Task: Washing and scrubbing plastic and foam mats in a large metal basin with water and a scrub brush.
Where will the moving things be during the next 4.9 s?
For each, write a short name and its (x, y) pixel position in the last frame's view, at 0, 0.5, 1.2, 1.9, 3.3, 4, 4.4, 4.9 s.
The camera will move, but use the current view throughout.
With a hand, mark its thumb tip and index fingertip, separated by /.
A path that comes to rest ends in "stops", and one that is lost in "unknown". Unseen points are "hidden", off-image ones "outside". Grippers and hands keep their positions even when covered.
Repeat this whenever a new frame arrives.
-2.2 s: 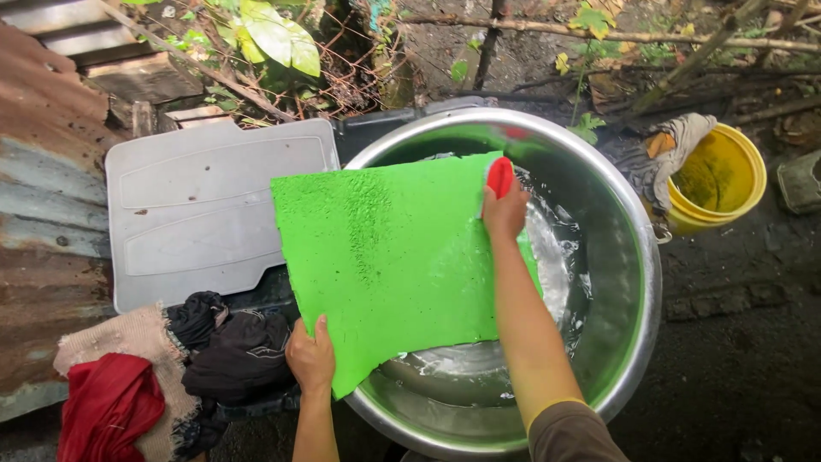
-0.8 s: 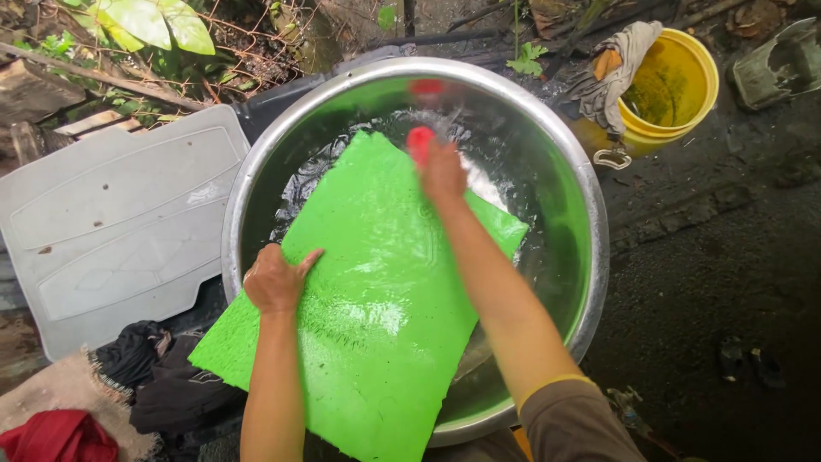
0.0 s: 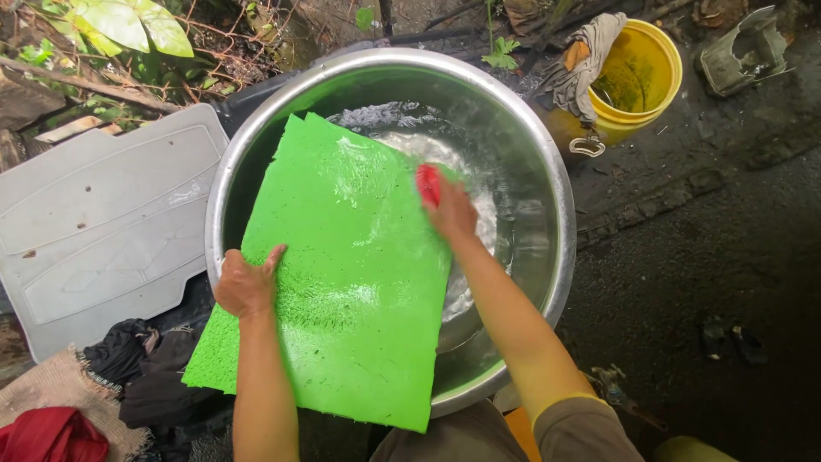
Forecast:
green foam mat: (336, 272) (376, 263) (391, 245) (354, 275) (319, 142) (313, 147) (315, 148) (343, 152)
red scrub brush: (428, 185) (430, 215) (449, 220) (463, 224) (489, 201) (493, 200) (491, 206) (487, 211)
left hand: (286, 252)/(247, 271) (326, 236)/(289, 221) (418, 230)/(397, 198) (301, 241)/(264, 246) (271, 251)/(244, 242) (273, 252)/(259, 238) (267, 257)/(254, 244) (274, 283)/(267, 274)
right hand: (424, 205)/(439, 168) (430, 240)/(440, 201) (439, 242)/(462, 207) (451, 226)/(466, 222) (480, 219)/(487, 190) (483, 221)/(488, 188) (481, 225)/(485, 192) (476, 230)/(486, 196)

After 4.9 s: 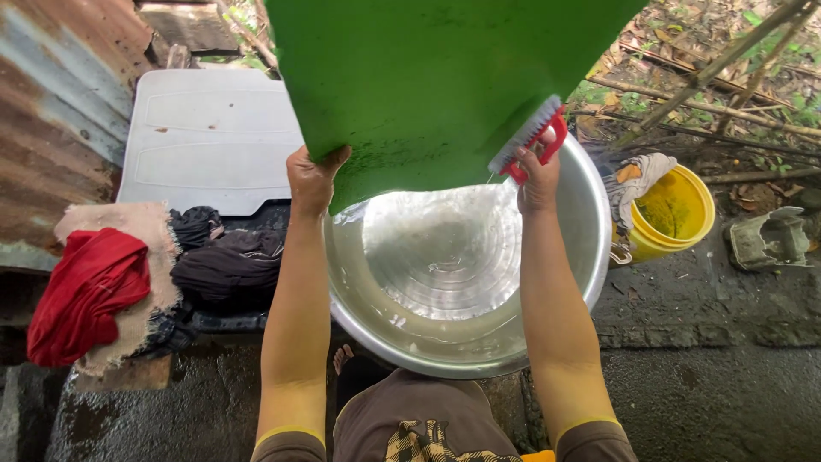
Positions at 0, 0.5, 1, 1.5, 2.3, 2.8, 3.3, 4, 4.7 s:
green foam mat: (436, 58) (455, 52) (370, 60) (336, 57) (207, 11) (241, 108) (269, 45) stops
red scrub brush: (531, 139) (500, 173) (468, 198) (452, 209) (442, 223) (444, 221) (436, 208) (545, 278) (562, 442)
left hand: (345, 149)/(342, 140) (368, 152)/(368, 145) (341, 147)/(339, 142) (317, 136)/(313, 128) (253, 109)/(258, 127) (257, 160)/(270, 154) (295, 138)/(272, 139) (515, 250)/(518, 240) (516, 389)/(511, 376)
right hand: (520, 150)/(531, 130) (487, 186)/(499, 163) (458, 206)/(468, 187) (441, 215)/(451, 198) (432, 235)/(451, 221) (435, 232)/(457, 221) (431, 222)/(448, 211) (528, 280)/(562, 275) (557, 435)/(560, 451)

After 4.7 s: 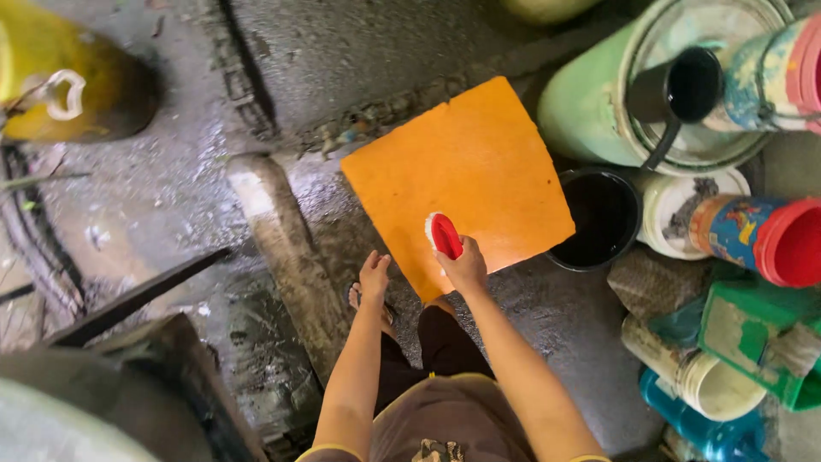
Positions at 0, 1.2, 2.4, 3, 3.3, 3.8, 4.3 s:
red scrub brush: (444, 237) (492, 262) outside outside outside outside outside
orange textured foam mat: (459, 184) (422, 163) outside outside outside outside outside
left hand: (388, 254)/(376, 246) (418, 226)/(424, 213) outside outside outside outside outside
right hand: (433, 251)/(454, 238) (500, 258)/(480, 254) outside/(124, 449) outside outside outside outside

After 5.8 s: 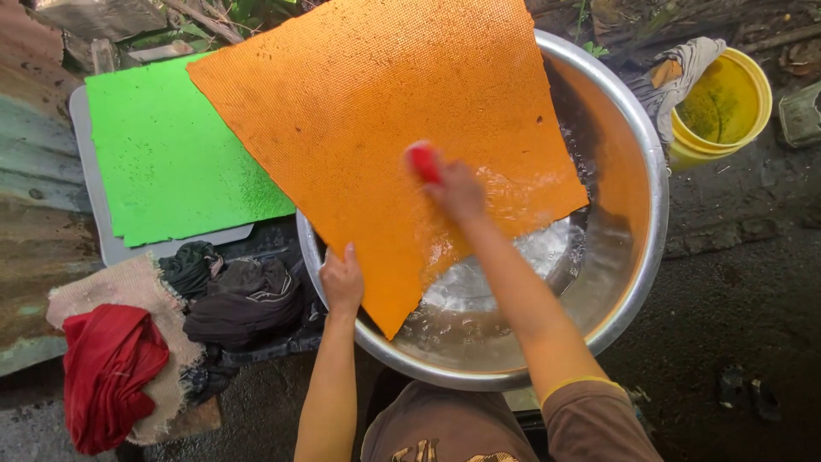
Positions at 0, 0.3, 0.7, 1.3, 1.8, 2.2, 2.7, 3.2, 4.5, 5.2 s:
red scrub brush: (425, 164) (400, 180) (362, 232) (338, 311) (331, 289) (381, 214) (383, 244) (440, 230) (401, 233) (355, 248)
orange textured foam mat: (391, 135) (365, 148) (369, 147) (391, 155) (333, 169) (309, 168) (299, 166) (295, 163) (264, 161) (312, 165)
left hand: (349, 245)/(348, 245) (313, 238)/(303, 229) (295, 243)/(299, 251) (288, 250)/(303, 262) (287, 273)/(257, 258) (260, 267)/(230, 247) (240, 254)/(216, 231) (221, 235)/(196, 203) (402, 277)/(379, 250) (326, 270)/(266, 274)
right hand: (424, 190)/(433, 159) (393, 202)/(409, 168) (360, 253)/(375, 216) (345, 325)/(345, 284) (346, 307)/(344, 266) (383, 238)/(395, 208) (398, 258)/(408, 222) (445, 246)/(459, 210) (406, 254)/(413, 225) (365, 263)/(366, 228)

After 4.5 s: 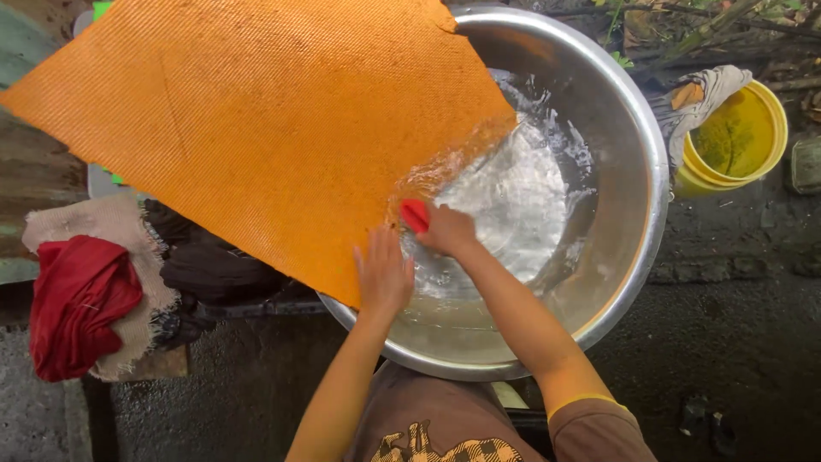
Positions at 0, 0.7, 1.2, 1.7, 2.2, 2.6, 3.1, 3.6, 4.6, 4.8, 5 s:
red scrub brush: (414, 216) (366, 227) (331, 207) (348, 184) (426, 198) (402, 243) (426, 231) (481, 203) (430, 252) (470, 213) (428, 249)
orange textured foam mat: (276, 122) (329, 132) (320, 137) (373, 162) (393, 165) (374, 148) (340, 138) (328, 128) (319, 125) (313, 121) (320, 117)
left hand: (413, 262)/(392, 231) (335, 248)/(270, 246) (303, 257)/(266, 236) (319, 263)/(307, 243) (329, 257)/(318, 240) (302, 230)/(290, 214) (273, 213)/(259, 197) (443, 245)/(446, 256) (395, 233)/(404, 232) (387, 239)/(391, 235) (394, 237)/(399, 232)
right hand: (419, 238)/(428, 208) (375, 244)/(380, 206) (347, 228)/(346, 188) (368, 200)/(362, 167) (431, 223)/(438, 199) (411, 269)/(419, 232) (436, 256)/(439, 221) (474, 222)/(493, 194) (436, 273)/(442, 234) (461, 233)/(473, 202) (440, 265)/(441, 226)

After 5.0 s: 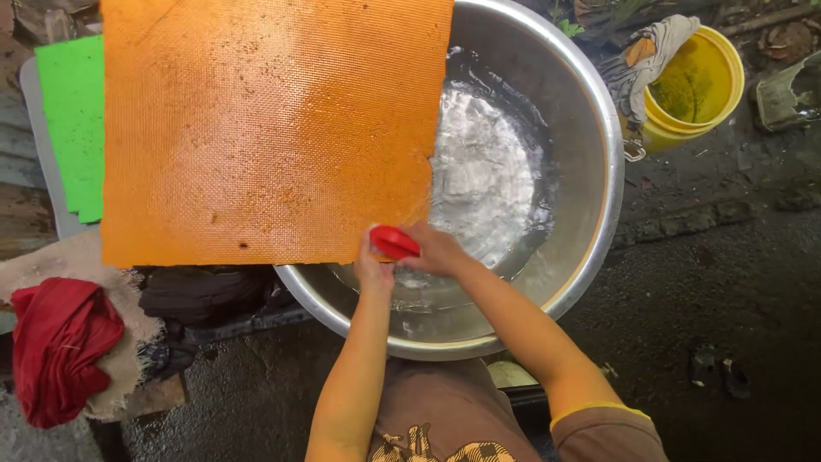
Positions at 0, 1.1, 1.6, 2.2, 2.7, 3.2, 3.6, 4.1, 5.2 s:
red scrub brush: (393, 243) (341, 219) (357, 198) (441, 143) (368, 189) (335, 213) (353, 171) (398, 210) (306, 329)
orange textured foam mat: (272, 118) (290, 148) (309, 154) (308, 153) (297, 150) (320, 151) (340, 153) (346, 148) (357, 192)
left hand: (361, 234)/(367, 229) (276, 262)/(212, 250) (317, 277)/(274, 235) (311, 281)/(273, 235) (324, 257)/(255, 224) (313, 259)/(250, 215) (312, 258)/(249, 214) (292, 236)/(225, 190) (280, 305)/(283, 297)
right hand: (405, 258)/(405, 219) (346, 245)/(347, 204) (372, 212)/(373, 174) (434, 167)/(441, 133) (380, 209)/(375, 177) (356, 231)/(342, 200) (361, 196)/(358, 159) (401, 235)/(407, 202) (314, 355)/(311, 310)

